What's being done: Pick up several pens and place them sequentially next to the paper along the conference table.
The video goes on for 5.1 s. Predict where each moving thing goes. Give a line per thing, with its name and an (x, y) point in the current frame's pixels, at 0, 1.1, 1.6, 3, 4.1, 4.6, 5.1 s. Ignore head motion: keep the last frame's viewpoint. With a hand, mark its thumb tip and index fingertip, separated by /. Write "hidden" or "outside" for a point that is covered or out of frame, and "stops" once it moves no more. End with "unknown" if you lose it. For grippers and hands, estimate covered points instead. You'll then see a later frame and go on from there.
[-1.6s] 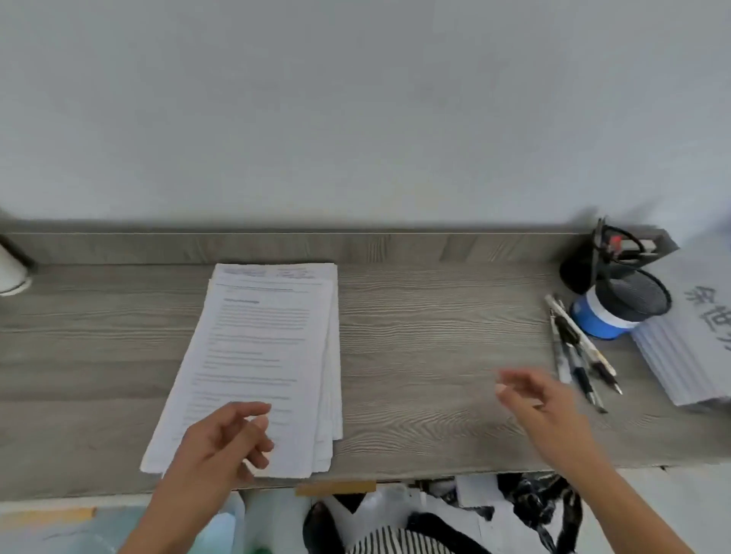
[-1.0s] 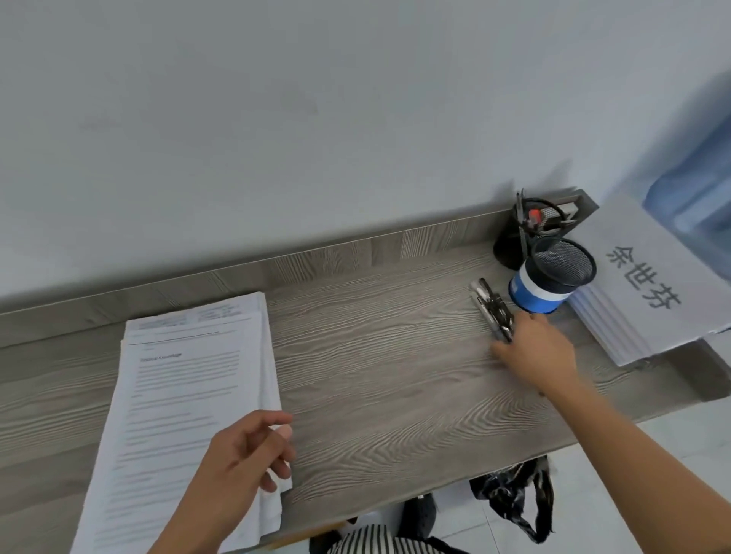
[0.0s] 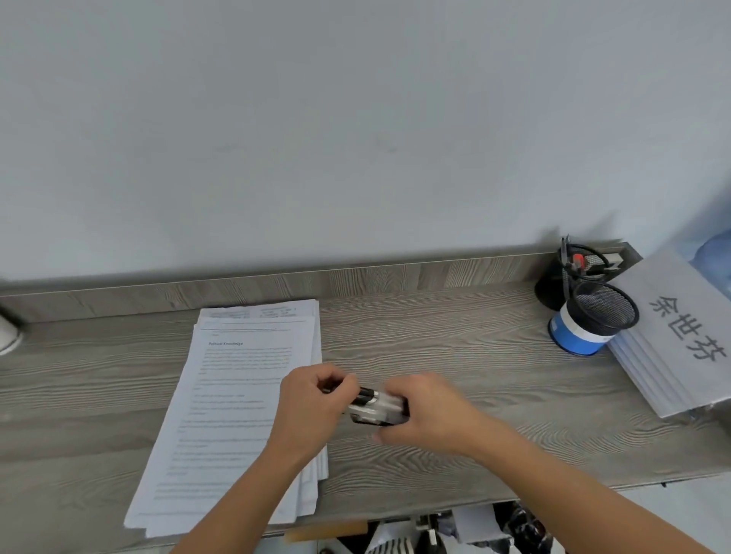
bunch of pens: (375, 407) (258, 383) (209, 495) hidden hidden hidden hidden
black-capped gel pen: hidden (377, 462) (410, 397) hidden hidden hidden hidden
left hand: (355, 378)/(361, 395) (265, 334)/(261, 346) (251, 423)/(245, 439) unknown
right hand: (377, 433)/(393, 417) (322, 452)/(323, 454) (398, 390)/(383, 398) unknown

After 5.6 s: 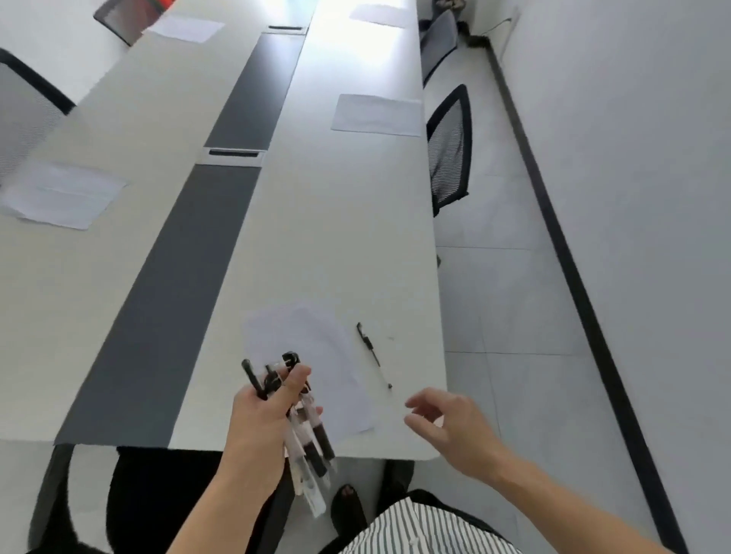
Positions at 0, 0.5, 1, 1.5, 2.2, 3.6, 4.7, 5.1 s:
bunch of pens: (297, 428) (537, 360) (583, 285) (538, 158) (520, 72) (442, 45) (457, 23) (485, 40)
pen with black cap and grip: hidden (527, 363) (668, 274) (648, 176) (567, 75) (380, 95) stops
left hand: (309, 369)/(310, 378) (562, 315)/(546, 336) (604, 252)/(593, 264) (552, 139)/(550, 145) (517, 60)/(517, 63) (418, 39)/(417, 45) (438, 10)/(443, 8) (464, 35)/(467, 29)
right hand: (406, 415)/(405, 407) (554, 390)/(542, 384) (704, 289)/(692, 298) (668, 180)/(659, 189) (583, 69)/(583, 73) (396, 83)/(395, 84) (472, 24)/(477, 35) (501, 41)/(505, 36)

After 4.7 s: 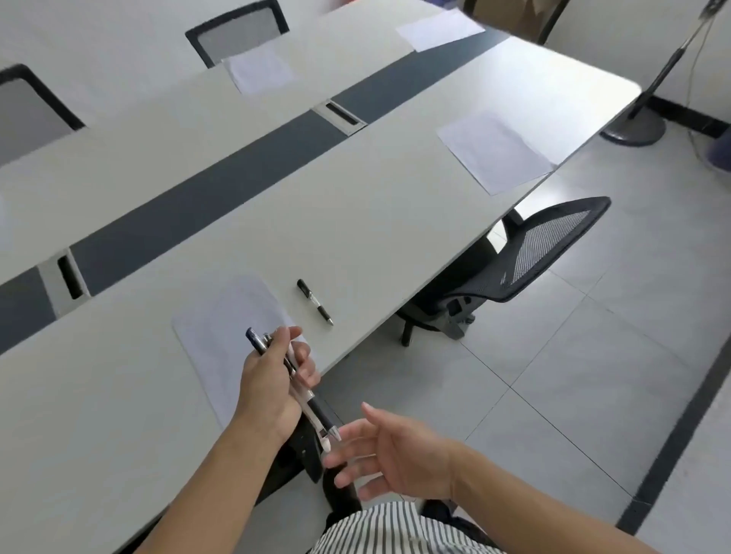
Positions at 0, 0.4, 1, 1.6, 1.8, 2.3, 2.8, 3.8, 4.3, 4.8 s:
bunch of pens: (297, 386) (253, 509) outside (379, 493) (383, 477) (371, 469) (391, 480) (518, 352) (544, 201) (567, 162)
translucent white pen: hidden hidden hidden (376, 388) (376, 388) (374, 386) (407, 416) (652, 317) (651, 145) (565, 109)
slim cream-white pen: hidden hidden hidden hidden hidden hidden hidden (531, 376) (552, 210) (578, 166)
left hand: (289, 328)/(302, 331) (220, 456)/(240, 448) (231, 518)/(242, 544) (378, 455)/(385, 466) (383, 446)/(388, 453) (371, 445)/(375, 450) (390, 447)/(394, 453) (523, 304)/(529, 319) (545, 167)/(555, 175) (551, 140)/(557, 146)
right hand: (358, 399)/(332, 437) (319, 530)/(323, 539) (365, 481)/(366, 486) (426, 418)/(428, 421) (414, 406)/(413, 405) (386, 387)/(386, 378) (426, 416)/(422, 414) (645, 343)/(651, 358) (659, 177)/(654, 188) (579, 116)/(572, 128)

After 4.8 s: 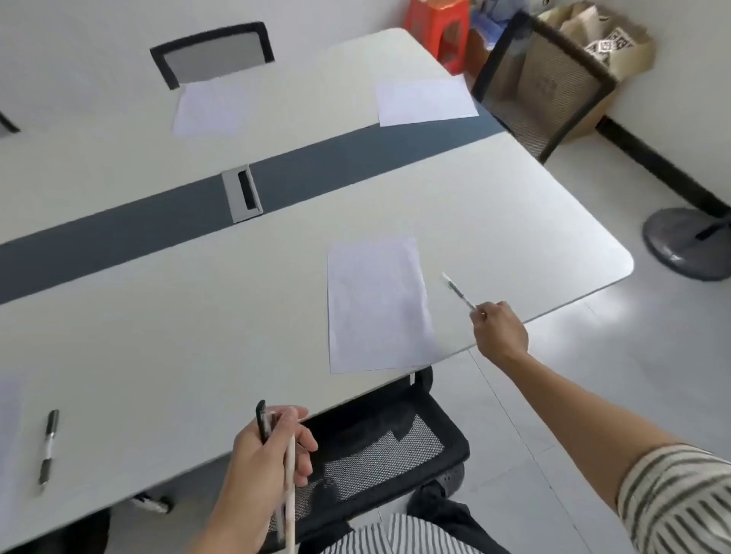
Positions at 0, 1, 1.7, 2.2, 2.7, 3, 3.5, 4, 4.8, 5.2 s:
bunch of pens: (281, 468) (498, 348) outside outside (700, 87) (683, 66) (602, 44) (575, 33) (576, 15) outside
translucent white pen: (461, 295) (454, 308) stops
slim cream-white pen: (290, 485) (498, 371) outside outside outside (710, 26) outside (437, 46) (418, 73) (422, 74)
left hand: (293, 411)/(308, 417) (518, 287)/(534, 306) outside outside (702, 61)/(698, 72) (669, 46)/(667, 54) (581, 24)/(579, 34) (544, 30)/(543, 33) (547, 18)/(544, 21) outside
right hand: (479, 309)/(476, 315) (551, 373)/(544, 376) outside outside outside outside outside (455, 25)/(457, 36) (436, 54)/(431, 60) outside

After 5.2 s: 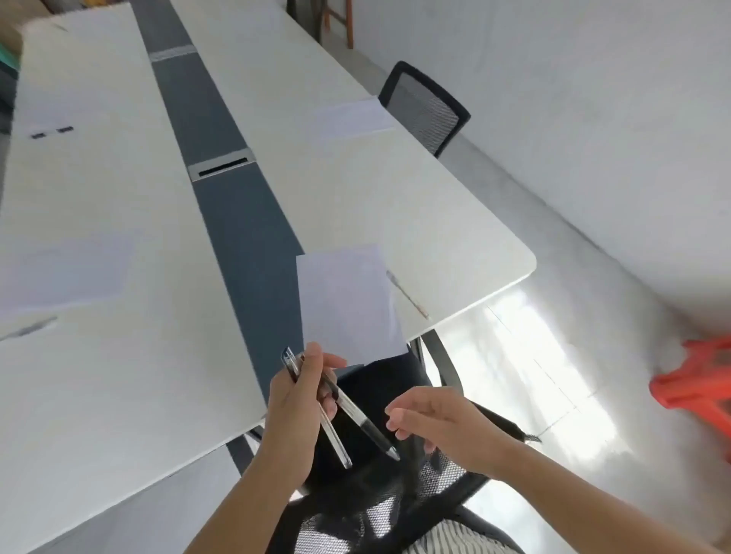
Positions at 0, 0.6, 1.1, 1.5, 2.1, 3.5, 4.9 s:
black and clear click pen: (358, 416) (657, 402) outside outside (701, 111) (400, 57) (326, 99)
white gel pen with black clip: (316, 409) (580, 397) (666, 328) (703, 189) (630, 99) (479, 45) (404, 37)
left hand: (316, 344)/(348, 366) (605, 346)/(608, 359) (693, 310)/(694, 316) (730, 174)/(727, 181) (633, 89)/(636, 90) (462, 42)/(459, 45) (385, 31)/(388, 42)
right hand: (392, 412)/(387, 419) outside/(729, 470) outside outside outside (431, 19)/(435, 20) (350, 66)/(344, 72)

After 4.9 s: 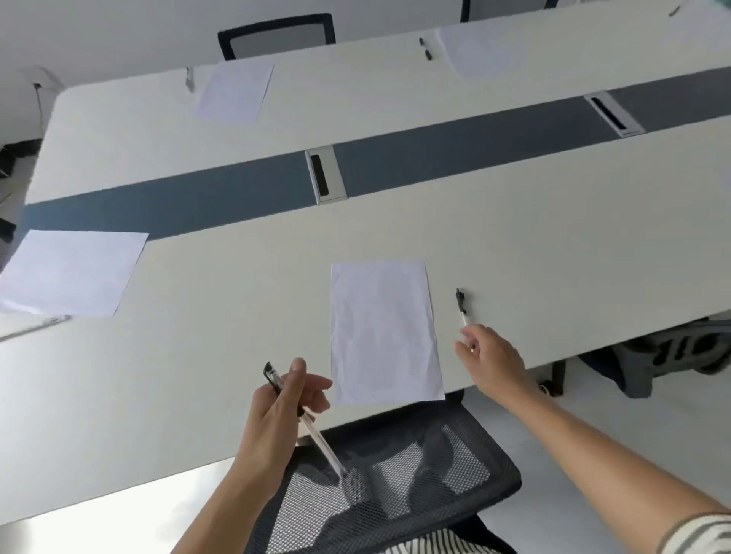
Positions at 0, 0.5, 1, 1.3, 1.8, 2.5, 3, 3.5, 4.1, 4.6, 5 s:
white gel pen with black clip: (305, 420) (555, 460) outside outside outside outside outside outside outside stops
left hand: (299, 358)/(332, 384) (593, 422)/(609, 460) outside outside outside outside outside outside outside outside outside
right hand: (459, 343)/(463, 335) (581, 524)/(557, 526) outside outside outside outside outside outside outside outside outside

